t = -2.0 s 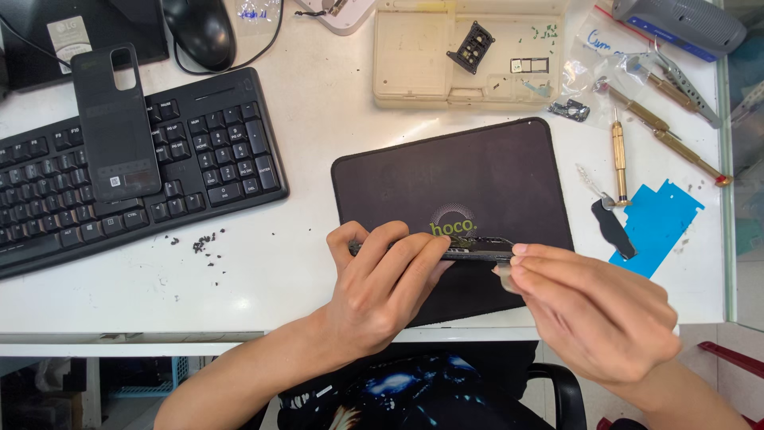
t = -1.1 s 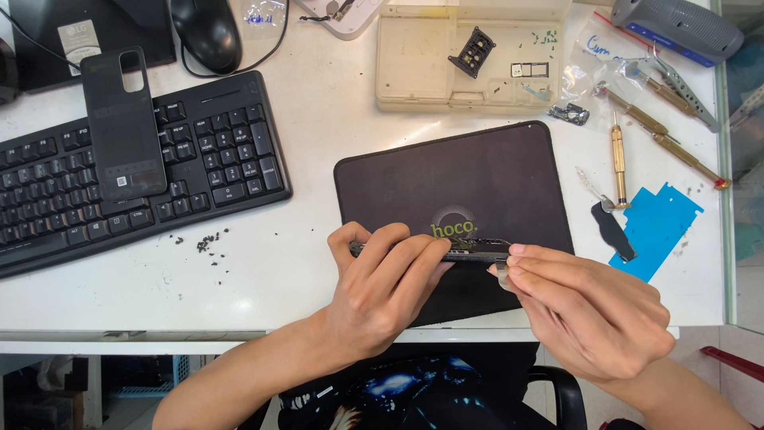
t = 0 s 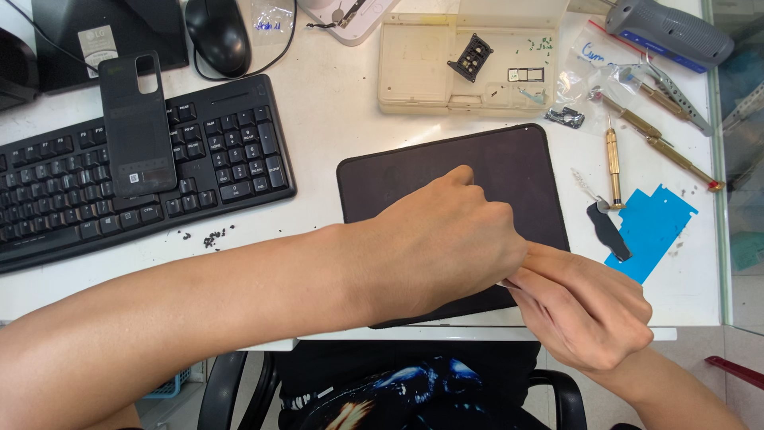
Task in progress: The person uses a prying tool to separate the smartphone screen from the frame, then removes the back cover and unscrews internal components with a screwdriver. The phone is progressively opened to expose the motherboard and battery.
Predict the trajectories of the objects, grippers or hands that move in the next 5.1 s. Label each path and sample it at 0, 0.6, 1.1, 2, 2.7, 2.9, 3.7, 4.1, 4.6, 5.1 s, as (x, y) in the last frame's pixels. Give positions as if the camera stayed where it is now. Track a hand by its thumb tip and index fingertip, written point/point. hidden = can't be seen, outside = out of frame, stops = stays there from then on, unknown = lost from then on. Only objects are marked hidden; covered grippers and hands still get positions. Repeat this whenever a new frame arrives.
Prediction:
black smartphone without back cover: hidden (474, 240) (453, 241) (449, 238) (448, 239) (449, 240) stops
thin metal prying card: hidden (500, 263) (491, 269) (492, 267) (487, 263) (484, 269) stops
left hand: (478, 265)/(457, 274) (447, 264)/(453, 241) (440, 260)/(430, 234) (438, 259)/(429, 235) (438, 262)/(430, 235) (437, 263)/(429, 239) (438, 264)/(428, 240) stops
right hand: (505, 274)/(514, 264) (496, 259)/(511, 250) (496, 272)/(498, 258) (490, 260)/(498, 254) (492, 263)/(493, 248) (495, 275)/(494, 255) (489, 267)/(493, 256) (490, 268)/(492, 258) (483, 269)/(490, 259) (483, 263)/(493, 255)

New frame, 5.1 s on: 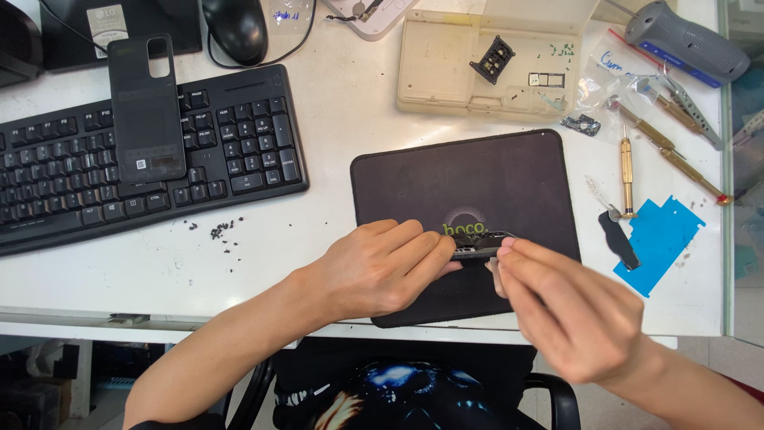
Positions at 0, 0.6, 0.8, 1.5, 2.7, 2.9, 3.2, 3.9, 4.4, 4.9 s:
thin metal prying card: (498, 277) (495, 278) (498, 274) (499, 278) (552, 292) (560, 274) (570, 252) (517, 279) (507, 281) (506, 280)
left hand: (453, 268)/(441, 247) (455, 266)/(444, 245) (456, 267)/(445, 242) (455, 265)/(441, 251) (454, 268)/(441, 247) (456, 272)/(439, 255) (455, 268)/(447, 245) (452, 259)/(456, 228) (449, 261)/(451, 234) (451, 264)/(453, 239)
right hand: (497, 266)/(508, 259) (497, 253)/(503, 253) (496, 256)/(505, 250) (493, 252)/(504, 252) (512, 279)/(514, 263) (563, 253)/(585, 245) (578, 245)/(593, 227) (522, 274)/(528, 268) (517, 279)/(514, 271) (511, 277)/(515, 270)

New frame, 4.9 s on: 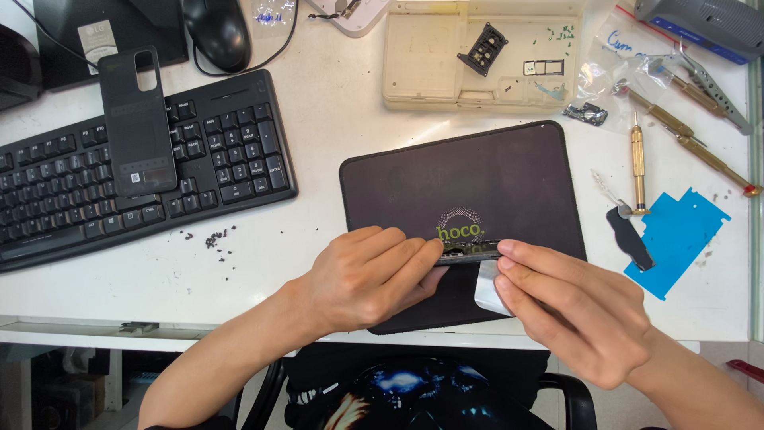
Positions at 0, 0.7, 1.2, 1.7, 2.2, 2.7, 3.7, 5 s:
black smartphone without back cover: (451, 253) (452, 258) (454, 257) (492, 257) (485, 257) (478, 258) (429, 260) (471, 263)
thin metal prying card: (492, 288) (501, 292) (499, 288) (499, 292) (502, 298) (497, 292) (505, 306) (587, 254)
left hand: (437, 271)/(436, 245) (436, 270)/(434, 250) (445, 280)/(420, 271) (458, 269)/(420, 261) (460, 280)/(454, 269) (411, 277)/(409, 264) (373, 264)/(367, 245) (462, 246)/(459, 221)
right hand: (498, 285)/(500, 278) (503, 274)/(512, 273) (504, 271)/(511, 268) (500, 272)/(511, 269) (505, 274)/(511, 269) (502, 274)/(510, 269) (513, 282)/(527, 284) (508, 279)/(498, 246)

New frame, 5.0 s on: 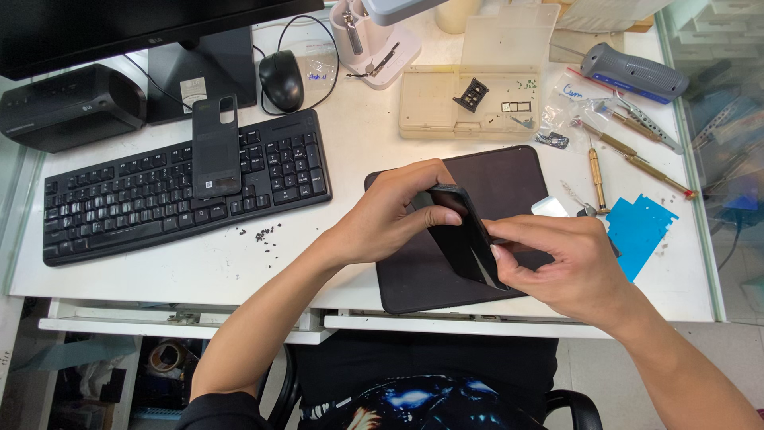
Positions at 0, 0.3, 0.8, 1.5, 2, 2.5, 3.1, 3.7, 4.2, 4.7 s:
black smartphone without back cover: (466, 239) (467, 244) (464, 249) (451, 218) (449, 220) (461, 229) (461, 234) (462, 236) (466, 235) (478, 243)
left hand: (457, 222)/(455, 207) (459, 229)/(450, 210) (452, 236)/(441, 216) (478, 238)/(436, 148) (472, 244)/(438, 166) (479, 247)/(448, 177) (475, 259)/(449, 183) (474, 259)/(450, 175) (475, 269)/(445, 176) (466, 273)/(482, 185)
right hand: (495, 255)/(484, 227) (486, 243)/(480, 221) (475, 232)/(476, 218) (479, 199)/(467, 159) (484, 214)/(460, 171) (499, 243)/(471, 199) (509, 251)/(546, 251) (501, 254)/(522, 246) (508, 247)/(473, 202) (513, 244)/(473, 207)

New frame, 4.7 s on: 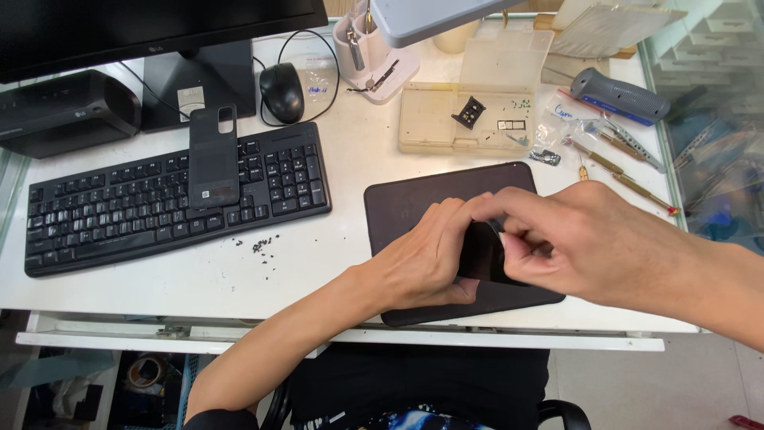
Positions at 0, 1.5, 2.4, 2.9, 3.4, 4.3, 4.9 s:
black smartphone without back cover: (482, 252) (499, 289) (458, 229) (462, 237) (468, 228) (419, 230) (463, 246)
left hand: (469, 283)/(487, 196) (476, 276)/(532, 231) (468, 274)/(453, 149) (466, 268)/(464, 230) (475, 262)/(467, 240) (398, 265)/(396, 167) (455, 311)/(455, 184)
right hand: (518, 253)/(478, 217) (546, 305)/(594, 291) (472, 280)/(464, 236) (488, 253)/(478, 226) (481, 252)/(489, 208) (456, 287)/(456, 196) (449, 256)/(461, 200)

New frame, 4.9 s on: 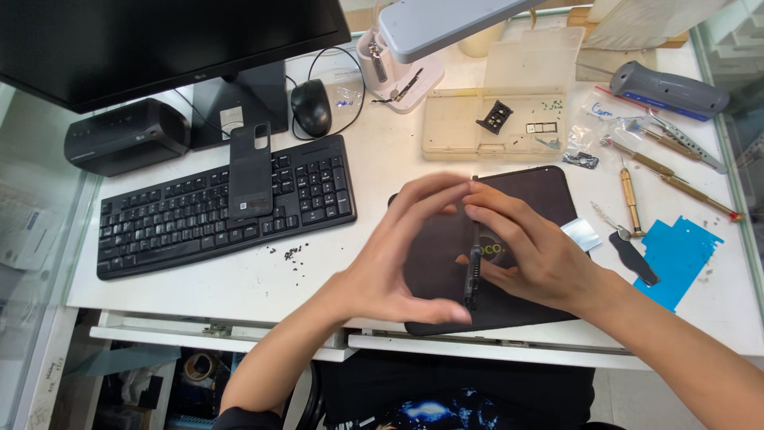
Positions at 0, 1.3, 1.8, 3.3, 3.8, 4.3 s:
black smartphone without back cover: (474, 257) (485, 260) (479, 261) (462, 252) stops
left hand: (464, 324)/(461, 195) (461, 274)/(495, 224) (470, 260)/(502, 228) (452, 284)/(453, 186) (451, 284)/(453, 186) (442, 280)/(446, 184)
right hand: (466, 265)/(471, 209) (524, 278)/(513, 252) (527, 292)/(514, 261) (495, 286)/(510, 284) (483, 271)/(506, 268) (501, 302)/(466, 283)

